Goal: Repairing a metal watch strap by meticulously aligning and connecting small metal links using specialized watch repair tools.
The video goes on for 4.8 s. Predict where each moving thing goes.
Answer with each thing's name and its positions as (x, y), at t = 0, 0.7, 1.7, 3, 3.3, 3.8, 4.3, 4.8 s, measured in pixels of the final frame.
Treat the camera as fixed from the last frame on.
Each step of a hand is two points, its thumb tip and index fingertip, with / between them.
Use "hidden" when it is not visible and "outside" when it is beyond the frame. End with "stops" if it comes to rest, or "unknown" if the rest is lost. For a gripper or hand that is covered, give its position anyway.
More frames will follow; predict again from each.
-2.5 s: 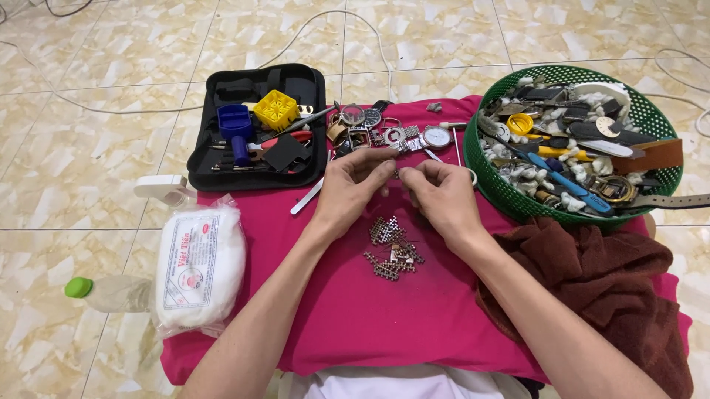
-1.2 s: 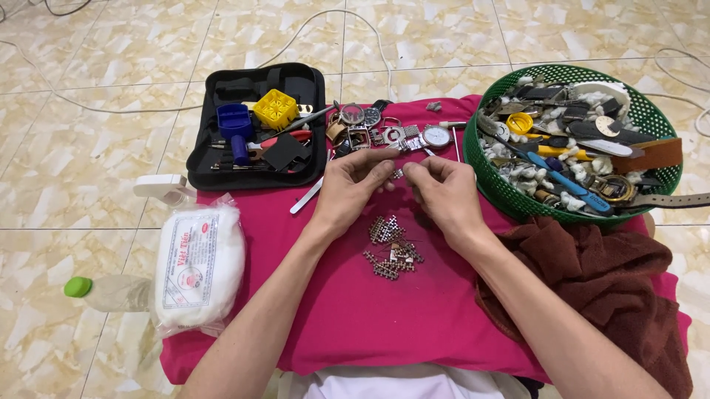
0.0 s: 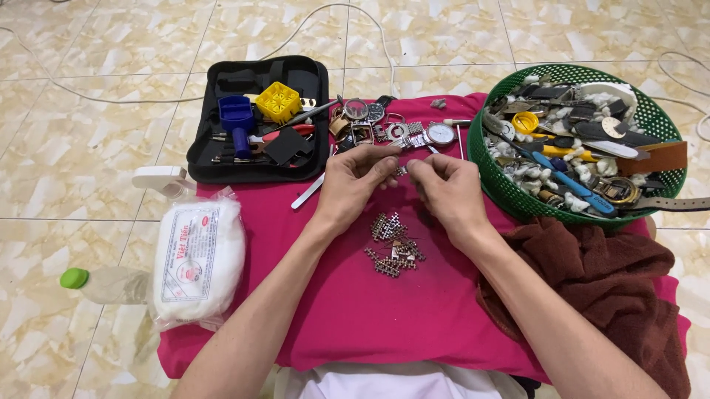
short silver watch strap link segment: (399, 171) (396, 171) (400, 168) (392, 183) stops
left hand: (394, 161)/(399, 148) (395, 161)/(399, 149) (393, 157)/(400, 147) (393, 167)/(404, 162) (391, 167)/(402, 162) (392, 164)/(402, 159) (393, 164)/(402, 160) (393, 168)/(403, 165)
right hand: (411, 167)/(412, 185) (400, 171)/(405, 190) (412, 168)/(409, 174) (399, 183)/(405, 189) (399, 182)/(404, 187) (401, 176)/(407, 184) (400, 182)/(404, 189) (397, 187)/(401, 191)

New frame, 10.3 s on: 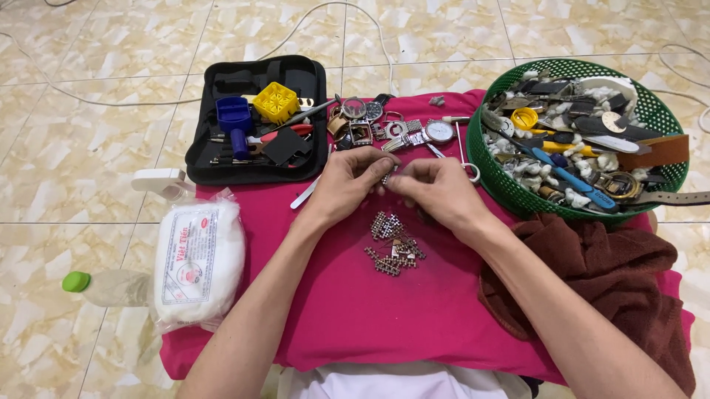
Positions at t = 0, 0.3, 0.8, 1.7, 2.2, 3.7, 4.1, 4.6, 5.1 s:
short silver watch strap link segment: (387, 177) (387, 178) (387, 176) (388, 177) (387, 176) (396, 165) (397, 165) (396, 163) (401, 167)
left hand: (387, 164)/(396, 159) (387, 163)/(396, 159) (387, 162)/(397, 158) (387, 163)/(397, 159) (387, 162)/(396, 158) (393, 171)/(395, 149) (393, 172)/(398, 151) (395, 172)/(399, 149) (399, 178)/(402, 157)
right hand: (390, 185)/(397, 194) (393, 177)/(400, 188) (391, 183)/(398, 190) (394, 176)/(400, 187) (392, 183)/(397, 191) (413, 168)/(404, 157) (411, 170)/(403, 163) (408, 170)/(404, 163) (413, 171)/(412, 165)

